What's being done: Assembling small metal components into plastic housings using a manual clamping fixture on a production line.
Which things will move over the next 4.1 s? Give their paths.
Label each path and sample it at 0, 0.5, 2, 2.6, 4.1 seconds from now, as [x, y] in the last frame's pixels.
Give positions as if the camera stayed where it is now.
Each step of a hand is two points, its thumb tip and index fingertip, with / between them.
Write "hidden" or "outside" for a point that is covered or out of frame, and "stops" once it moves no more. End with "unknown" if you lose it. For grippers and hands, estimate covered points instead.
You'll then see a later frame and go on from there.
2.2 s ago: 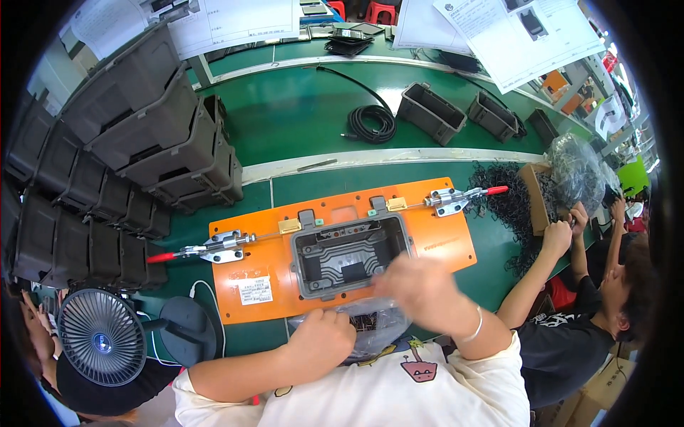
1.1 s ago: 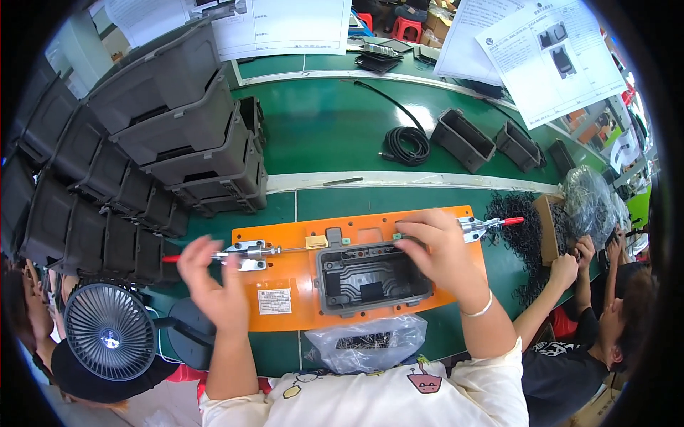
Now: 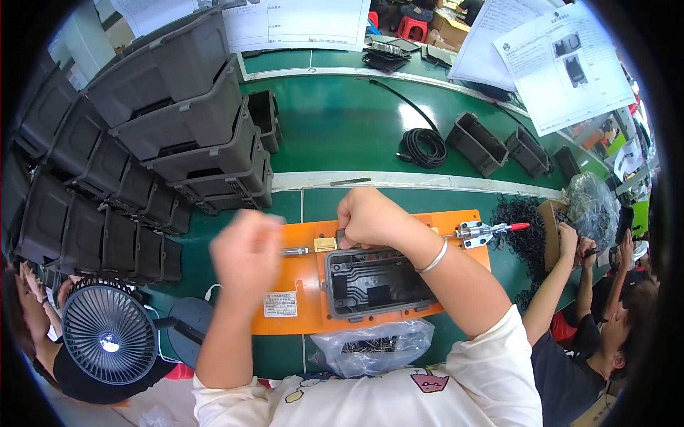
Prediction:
dark gray plastic housing: [378, 281] [378, 281] [389, 278] [413, 304] [363, 119]
red-handled toggle clamp: [262, 248] [220, 258] stops
left hand: [273, 221]/[268, 233] [187, 247]/[164, 243] [325, 287]/[299, 291] [358, 353]/[329, 365] [350, 262]/[330, 263]
right hand: [344, 242]/[349, 236] [471, 200]/[483, 188] [422, 266]/[438, 258] [443, 277]/[451, 277] [388, 129]/[406, 118]

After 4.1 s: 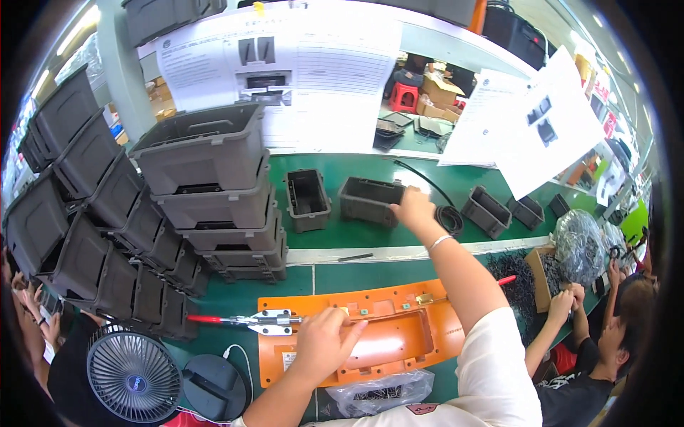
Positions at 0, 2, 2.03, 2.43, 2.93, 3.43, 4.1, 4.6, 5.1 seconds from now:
dark gray plastic housing: [372, 202] [438, 210] stops
dark gray plastic housing: [307, 199] [377, 335] [377, 336] [377, 336] [378, 336] [393, 337] stops
small gray plastic latch: hidden hidden hidden hidden hidden [426, 349] [402, 356] [411, 305] [412, 294]
small gray plastic latch: hidden hidden hidden hidden hidden hidden [377, 373] [363, 349] [333, 337]
left hand: [363, 326]/[346, 327] [359, 382]/[336, 349] [358, 382]/[335, 349] [357, 380]/[330, 352] [354, 380]/[333, 352] [419, 374]/[416, 349] [371, 367]/[366, 356] [354, 351]/[353, 341] [326, 340]/[325, 330]
right hand: [391, 206]/[407, 196] [484, 297]/[494, 293] [485, 297]/[493, 293] [490, 305]/[489, 301] [490, 277]/[488, 270] [441, 349]/[438, 338] [407, 363]/[403, 341] [417, 306]/[419, 299] [414, 294]/[414, 288]

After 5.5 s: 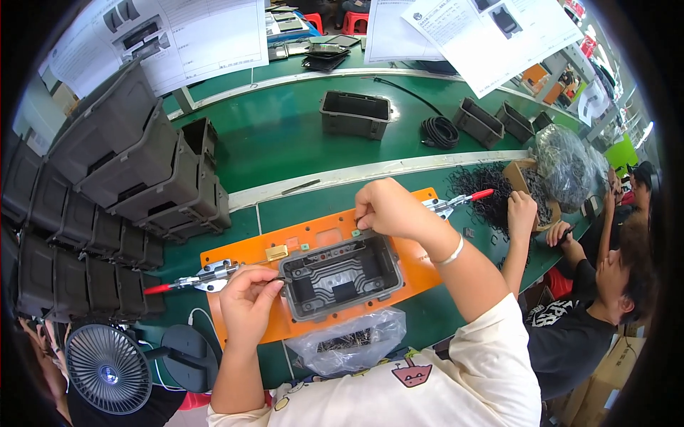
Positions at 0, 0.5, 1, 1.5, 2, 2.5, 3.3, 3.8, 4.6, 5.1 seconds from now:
small gray plastic latch: [281, 279] [293, 237] stops
left hand: [278, 283]/[274, 276] [291, 237]/[290, 232] [293, 240]/[288, 241] [292, 238]/[295, 220] [334, 357]/[333, 352] [329, 364]/[329, 361] [274, 261]/[272, 257] [175, 289]/[158, 285] [111, 269]/[125, 277] [115, 266]/[129, 274]
right hand: [362, 221]/[362, 216] [352, 300]/[362, 292] [348, 298]/[364, 297] [359, 263]/[365, 221] [366, 346]/[363, 341] [368, 349]/[365, 346] [387, 247]/[382, 221] [299, 249]/[298, 229] [298, 253]/[296, 234] [298, 250]/[299, 236]

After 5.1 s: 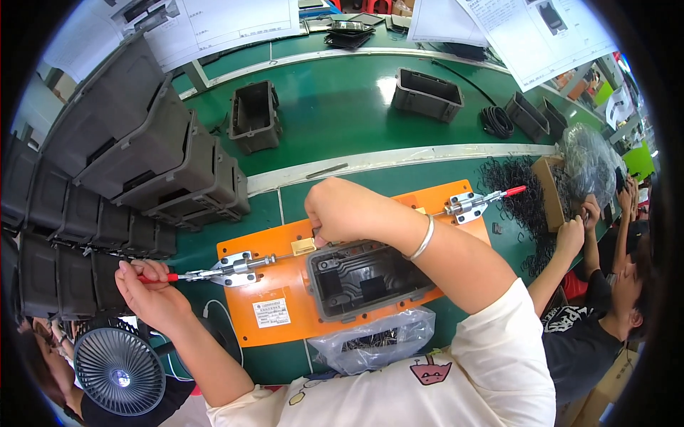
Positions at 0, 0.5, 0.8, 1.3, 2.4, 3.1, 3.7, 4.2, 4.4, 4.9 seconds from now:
dark gray plastic housing: [369, 278] [369, 278] [369, 278] [369, 278] [369, 278] [374, 268] [388, 275] [387, 267] [376, 266] [415, 119]
small gray plastic latch: [398, 216] [398, 216] [398, 216] [397, 214] [394, 216] [404, 212] [413, 196] [433, 196] [425, 203] hidden
small gray plastic latch: [318, 235] [326, 235] [326, 235] [326, 235] [326, 235] [321, 244] [323, 245] [303, 238] [323, 227] hidden
left hand: [122, 263]/[136, 271] [198, 246]/[200, 248] [284, 262]/[263, 249] [397, 234]/[384, 222] [392, 234]/[377, 224] [326, 288]/[302, 300] [352, 309]/[314, 319] [325, 288]/[300, 294] [311, 272]/[291, 279] [373, 408]/[381, 394]
right hand: [323, 241]/[324, 226] [334, 225]/[342, 203] [526, 178]/[540, 182] [537, 137]/[525, 155] [425, 177]/[443, 193] [425, 247]/[437, 238] [440, 236]/[454, 222] [447, 246]/[471, 235] [434, 262]/[462, 252] [448, 113]/[455, 119]

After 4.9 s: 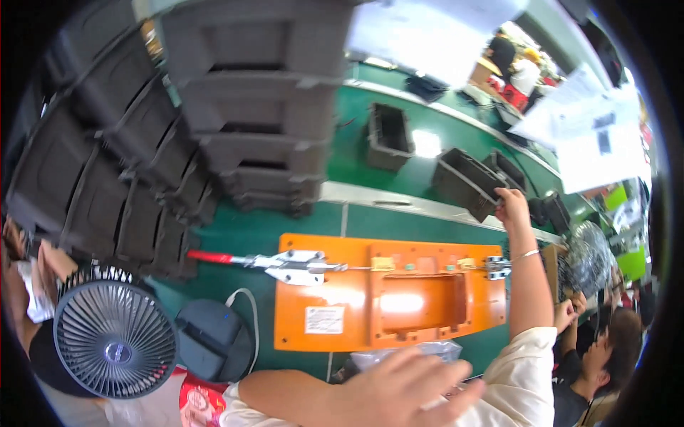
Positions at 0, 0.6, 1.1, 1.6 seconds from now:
dark gray plastic housing: [468, 184] [461, 162] stops
dark gray plastic housing: [389, 136] [394, 144] [513, 259] [452, 304]
left hand: [440, 412]/[477, 387] [417, 420]/[442, 422] [435, 332]/[434, 293] [381, 336]/[375, 270]
right hand: [496, 187]/[500, 194] [409, 163]/[409, 160] [416, 329]/[439, 306] [439, 335]/[440, 328]

